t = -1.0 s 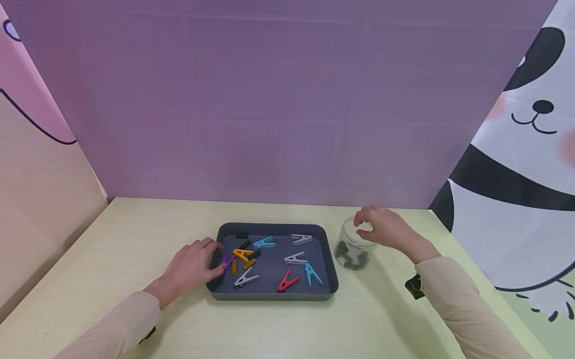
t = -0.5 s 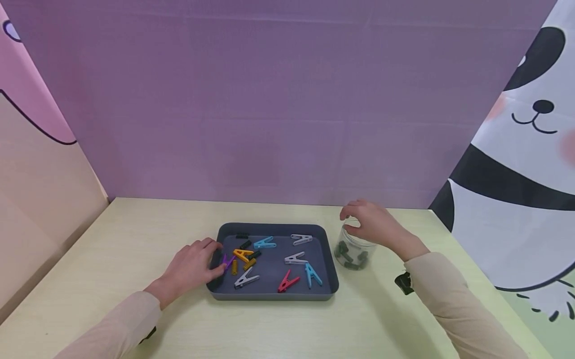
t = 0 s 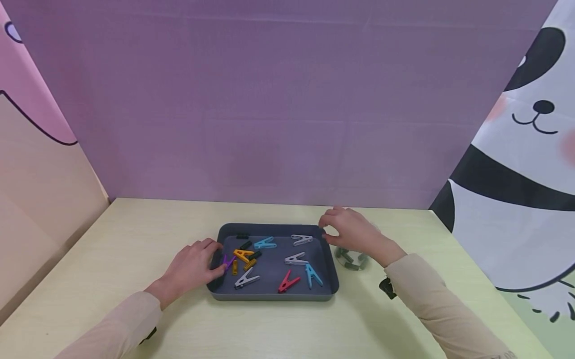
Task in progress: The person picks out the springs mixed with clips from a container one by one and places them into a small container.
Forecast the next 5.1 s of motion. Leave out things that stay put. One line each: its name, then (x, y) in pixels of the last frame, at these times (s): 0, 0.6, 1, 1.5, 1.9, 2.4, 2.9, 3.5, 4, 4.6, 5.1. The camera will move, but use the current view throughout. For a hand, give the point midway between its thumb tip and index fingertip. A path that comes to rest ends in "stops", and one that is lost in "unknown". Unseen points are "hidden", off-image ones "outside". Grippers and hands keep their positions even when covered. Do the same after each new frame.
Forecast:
black spring: (255, 255) (255, 255) (255, 255) (255, 255) (255, 255) (255, 255) (255, 255) (256, 255) (255, 254) (259, 245) (274, 239)
right hand: (332, 231) (313, 241) (300, 244) (285, 245) (277, 247) (272, 250) (270, 253) (270, 253) (272, 251) (276, 244) (290, 237)

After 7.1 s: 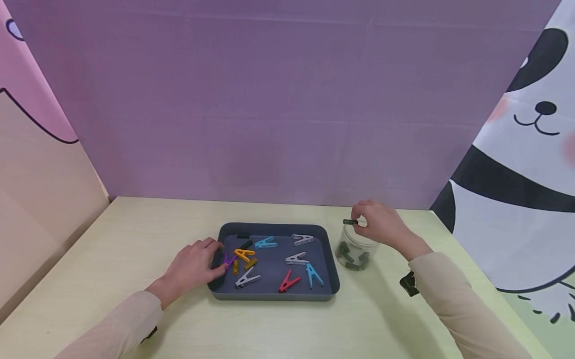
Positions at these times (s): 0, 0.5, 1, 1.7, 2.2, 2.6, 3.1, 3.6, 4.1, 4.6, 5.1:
black spring: (349, 221) (355, 231) (352, 235) hidden hidden hidden hidden hidden hidden hidden hidden
right hand: (363, 223) (369, 230) (365, 233) (361, 231) (362, 226) (357, 222) (341, 227) (321, 239) (300, 251) (281, 253) (270, 254)

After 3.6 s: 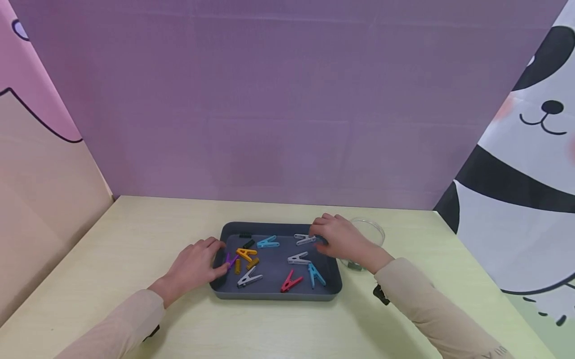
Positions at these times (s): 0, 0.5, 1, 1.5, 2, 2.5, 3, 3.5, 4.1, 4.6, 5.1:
yellow spring: (253, 263) (253, 263) (253, 263) (253, 263) (253, 263) (253, 263) (252, 263) (254, 260) (267, 257) (288, 247) (304, 241)
right hand: (323, 239) (302, 250) (283, 253) (272, 253) (270, 257) (269, 260) (268, 260) (271, 258) (283, 253) (304, 245) (322, 239)

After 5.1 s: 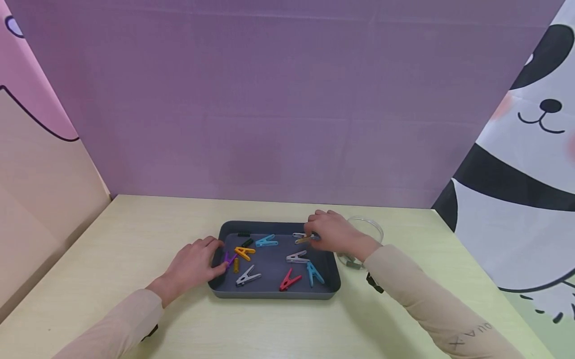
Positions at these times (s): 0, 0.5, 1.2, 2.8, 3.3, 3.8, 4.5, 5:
yellow spring: (303, 240) (321, 228) (348, 218) (362, 239) (354, 250) stops
right hand: (321, 238) (337, 228) (363, 220) (368, 230) (368, 226) (355, 223) (325, 233) (305, 241)

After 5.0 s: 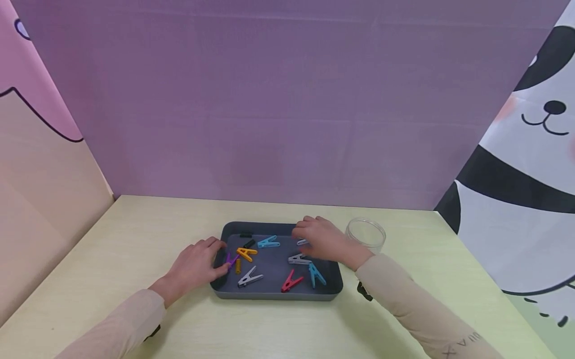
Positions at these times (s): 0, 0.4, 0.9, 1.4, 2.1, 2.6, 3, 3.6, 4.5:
black spring: (249, 243) (249, 243) (249, 243) (249, 243) (249, 243) (247, 244) (248, 244) (249, 242) (264, 242)
right hand: (307, 242) (292, 243) (278, 240) (270, 242) (263, 241) (262, 241) (261, 241) (262, 241) (277, 243)

